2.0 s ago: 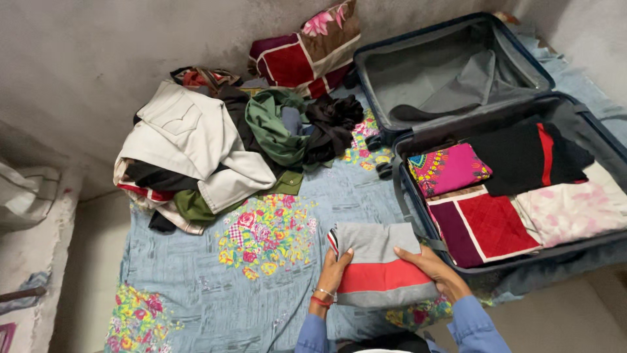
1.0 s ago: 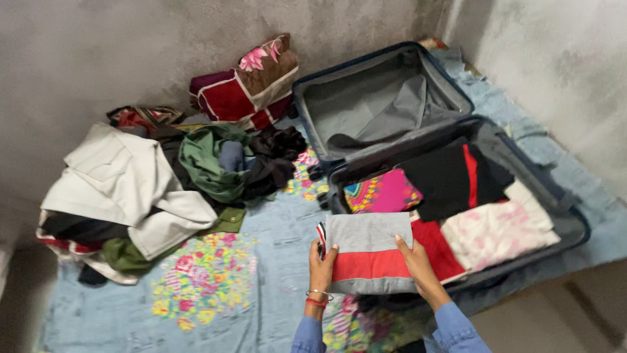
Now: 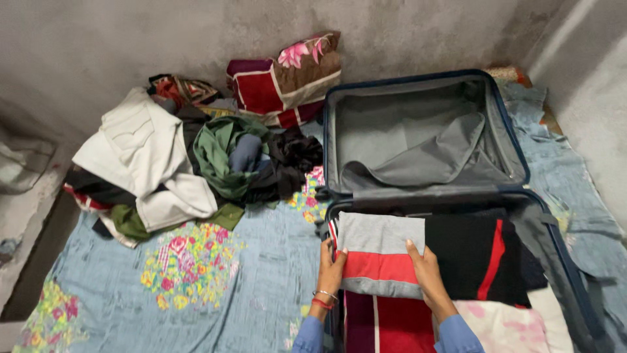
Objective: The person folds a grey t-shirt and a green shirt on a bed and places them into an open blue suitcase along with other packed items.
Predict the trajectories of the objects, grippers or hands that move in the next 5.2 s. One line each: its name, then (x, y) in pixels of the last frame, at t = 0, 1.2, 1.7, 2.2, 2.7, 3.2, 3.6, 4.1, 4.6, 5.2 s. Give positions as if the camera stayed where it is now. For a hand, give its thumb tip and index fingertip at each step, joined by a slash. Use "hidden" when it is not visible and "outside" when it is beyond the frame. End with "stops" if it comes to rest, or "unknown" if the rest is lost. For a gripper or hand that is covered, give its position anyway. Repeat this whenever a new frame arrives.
folded grey t-shirt with red stripe: (380, 256) (371, 135) (376, 131) stops
left hand: (345, 250)/(335, 237) (351, 151)/(346, 132) (362, 167)/(354, 150) (374, 223)/(363, 202) (371, 258)/(354, 234) (328, 297)/(314, 274) (259, 315)/(250, 292) (205, 320)/(199, 296) (198, 308)/(191, 283) (184, 290)/(181, 268)
right hand: (410, 242)/(404, 240) (388, 152)/(401, 138) (392, 166)/(403, 151) (381, 226)/(386, 207) (383, 260)/(388, 238) (332, 311)/(332, 284) (257, 330)/(263, 305) (203, 330)/(211, 303) (200, 310)/(208, 284) (188, 298)/(193, 273)

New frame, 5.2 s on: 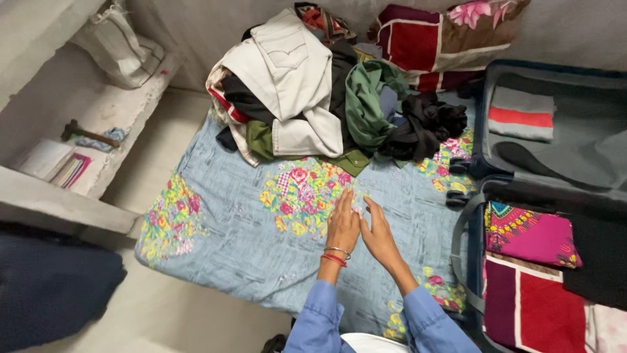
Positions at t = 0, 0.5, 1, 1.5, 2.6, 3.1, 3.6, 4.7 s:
green long-sleeved shirt: (367, 103) (367, 103) (367, 103) (367, 103) (336, 165) (345, 202) (361, 209) (393, 196)
left hand: (355, 212)/(351, 192) (328, 185)/(327, 164) (312, 168)/(313, 151) (315, 157)/(315, 141) (316, 183)/(315, 181) (305, 188)/(304, 190) (285, 190)/(282, 193) (333, 175)/(330, 177)
right hand: (361, 219)/(366, 198) (331, 197)/(341, 180) (320, 179)/(329, 165) (334, 152)/(341, 137) (315, 217)/(324, 221) (383, 218)/(390, 234) (422, 219)/(416, 233) (377, 227)/(385, 216)

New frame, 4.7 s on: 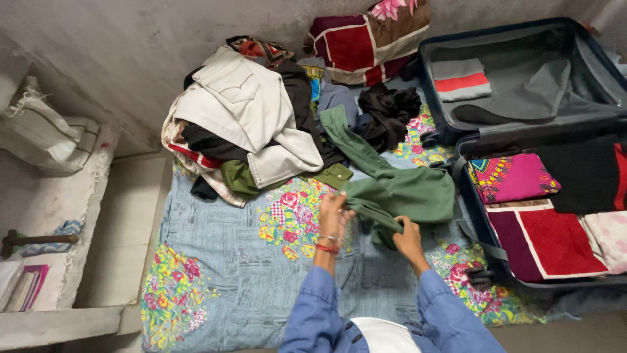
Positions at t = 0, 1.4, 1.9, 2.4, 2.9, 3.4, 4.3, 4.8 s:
green long-sleeved shirt: (400, 194) (361, 231) (350, 216) (380, 205) (464, 170) (413, 196) (375, 211) (376, 217)
left hand: (342, 193)/(340, 195) (348, 229)/(347, 196) (340, 204)/(340, 193) (372, 208)/(382, 193) (366, 196)/(372, 184) (322, 196)/(317, 192) (305, 197)/(292, 195) (329, 204)/(323, 210)
right hand: (393, 229)/(397, 215) (378, 235)/(363, 215) (356, 242)/(360, 207) (402, 203)/(404, 197) (429, 184)/(451, 166) (383, 200)/(387, 195) (369, 219)/(370, 216) (336, 237)/(339, 224)

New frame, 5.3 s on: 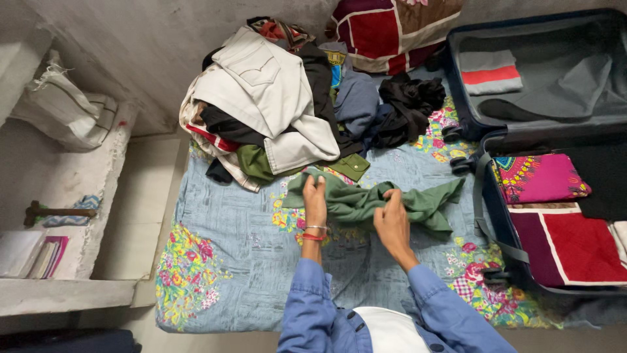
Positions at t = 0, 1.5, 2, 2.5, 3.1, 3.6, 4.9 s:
green long-sleeved shirt: (370, 203) (374, 206) (374, 210) (353, 213) (372, 173) (357, 207) (347, 197)
left hand: (323, 176)/(325, 183) (330, 185)/(316, 190) (324, 201)/(319, 187) (282, 198)/(269, 186) (264, 194)/(264, 183) (280, 245)/(291, 243) (274, 194)/(283, 187)
right hand: (380, 210)/(386, 196) (387, 215)/(398, 204) (393, 213)/(405, 202) (409, 212)/(410, 208) (445, 177)/(482, 159) (429, 245)/(431, 232) (421, 175)/(408, 176)

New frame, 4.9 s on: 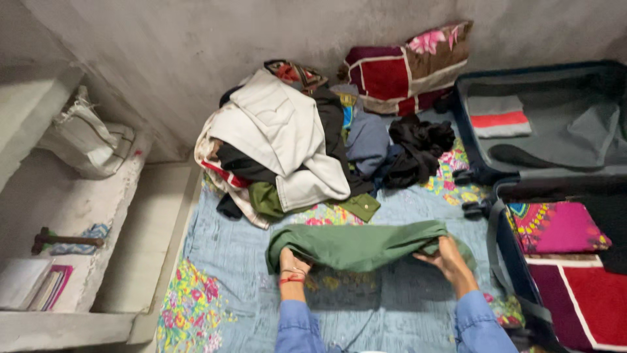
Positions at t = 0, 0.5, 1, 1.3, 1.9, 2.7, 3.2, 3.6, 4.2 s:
green long-sleeved shirt: (364, 245) (362, 117) (368, 209) (383, 249) (389, 257) (377, 229) (378, 223) (391, 266) (386, 273)
left hand: (291, 236)/(301, 229) (228, 147)/(233, 128) (266, 265)/(278, 257) (302, 302)/(315, 298) (310, 296)/(314, 299) (291, 227)/(296, 226) (298, 268)/(301, 269) (317, 324)/(313, 338) (318, 336)/(298, 336)
right hand: (441, 229)/(428, 228) (510, 119)/(498, 102) (456, 266)/(455, 245) (465, 324)/(463, 298) outside/(469, 322) (472, 235)/(453, 234) (474, 253)/(476, 251) (492, 345)/(493, 323) (438, 321)/(438, 303)

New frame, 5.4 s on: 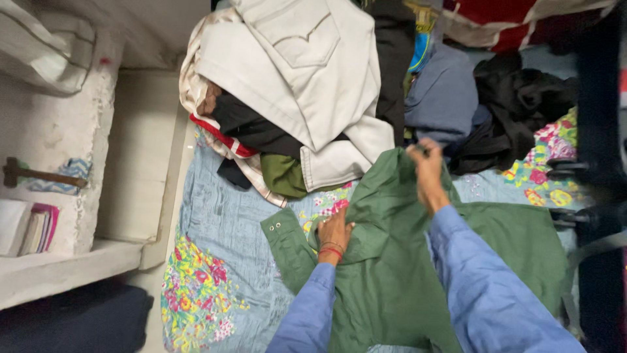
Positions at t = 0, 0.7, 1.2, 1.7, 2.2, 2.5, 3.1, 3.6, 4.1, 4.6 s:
green long-sleeved shirt: (407, 260) (407, 266) (383, 244) (394, 260) (394, 266) (398, 269) (410, 274) (422, 286) (432, 268) (430, 262)
left hand: (353, 224)/(343, 207) (322, 236)/(320, 227) (319, 219)/(313, 216) (284, 231)/(270, 227) (371, 315)/(359, 285) (349, 331)/(353, 310) (388, 345)/(388, 326) (443, 287)/(445, 276) (405, 205)/(416, 191) (407, 200)/(409, 193)
right hand: (412, 149)/(424, 142) (411, 175)/(415, 168) (376, 106)/(384, 87) (403, 253)/(402, 246) (429, 293)/(431, 284) outside/(457, 321) (506, 351)/(505, 344) (529, 277)/(527, 273) (508, 211)/(516, 193) (525, 208)/(530, 203)

